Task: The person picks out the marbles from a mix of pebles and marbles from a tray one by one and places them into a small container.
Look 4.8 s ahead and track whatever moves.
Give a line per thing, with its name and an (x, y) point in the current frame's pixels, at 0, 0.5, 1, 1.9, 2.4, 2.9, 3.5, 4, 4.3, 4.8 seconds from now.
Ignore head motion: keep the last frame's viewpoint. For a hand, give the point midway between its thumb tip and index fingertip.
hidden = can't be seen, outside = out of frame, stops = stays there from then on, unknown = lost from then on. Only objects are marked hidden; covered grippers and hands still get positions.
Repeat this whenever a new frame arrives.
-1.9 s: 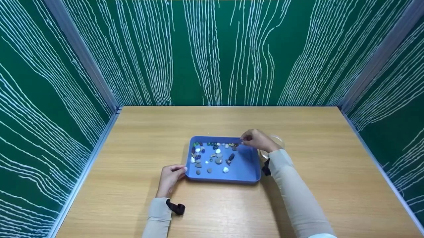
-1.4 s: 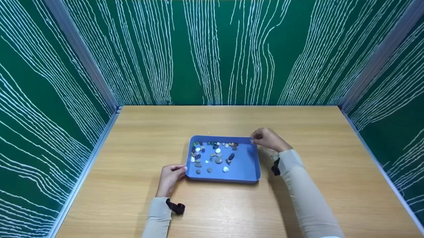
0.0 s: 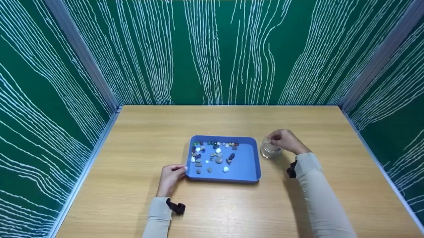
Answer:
right hand: (278, 139) (280, 138) (279, 138) (274, 135) (267, 133) (259, 133) (244, 134) (235, 135) (231, 137) (227, 140)

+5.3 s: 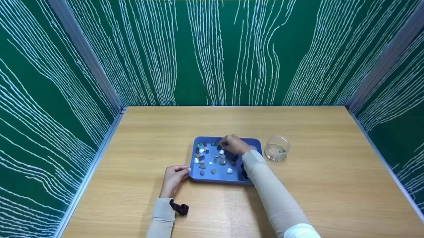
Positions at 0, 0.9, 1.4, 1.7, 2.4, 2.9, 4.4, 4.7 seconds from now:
dark green marble: (221, 147) (222, 148) (223, 148) (225, 148) (229, 145) (235, 141) (267, 140) (272, 140)
right hand: (229, 145) (231, 147) (232, 149) (233, 148) (238, 144) (243, 141) (275, 138) (281, 138)

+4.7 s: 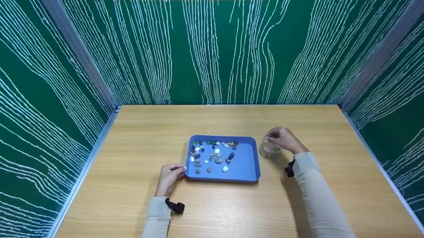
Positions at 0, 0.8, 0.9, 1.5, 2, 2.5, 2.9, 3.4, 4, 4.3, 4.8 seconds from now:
right hand: (275, 136) (278, 136) (278, 136) (277, 136) (274, 135) (269, 133) (259, 132) (241, 133) (225, 138) (217, 141) (213, 144)

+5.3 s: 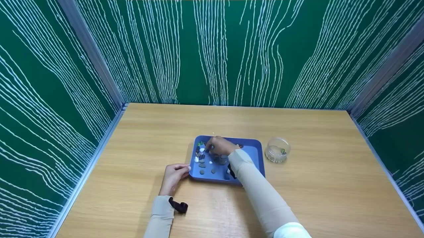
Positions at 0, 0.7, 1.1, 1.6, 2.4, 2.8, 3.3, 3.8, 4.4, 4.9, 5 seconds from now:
blue marble: (207, 151) (208, 152) (209, 152) (212, 151) (220, 148) (226, 146) (235, 145) (246, 144) (259, 143) (268, 143) (269, 144)
right hand: (216, 150) (218, 152) (219, 153) (221, 150) (229, 146) (234, 145) (245, 145) (256, 144) (268, 143) (277, 143) (278, 143)

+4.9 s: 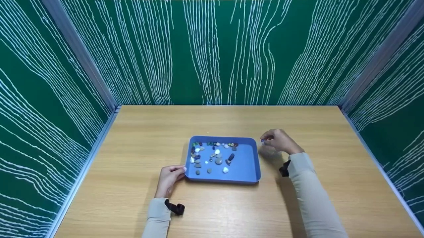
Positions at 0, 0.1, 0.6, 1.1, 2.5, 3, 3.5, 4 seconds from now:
right hand: (272, 140) (273, 140) (277, 141) (277, 140) (272, 138) (261, 135) (248, 136) (238, 135)

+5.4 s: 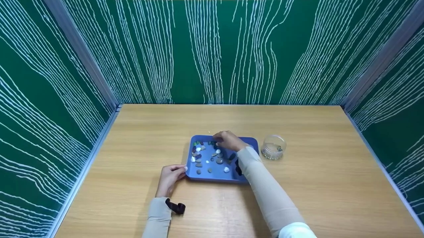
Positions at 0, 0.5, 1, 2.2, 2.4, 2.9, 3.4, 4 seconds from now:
green glass marble: (213, 143) (213, 143) (211, 144) (212, 146) (212, 146) (215, 144) (222, 141) (237, 138)
right hand: (223, 140) (220, 143) (220, 144) (220, 149) (219, 149) (223, 144) (230, 140) (246, 137)

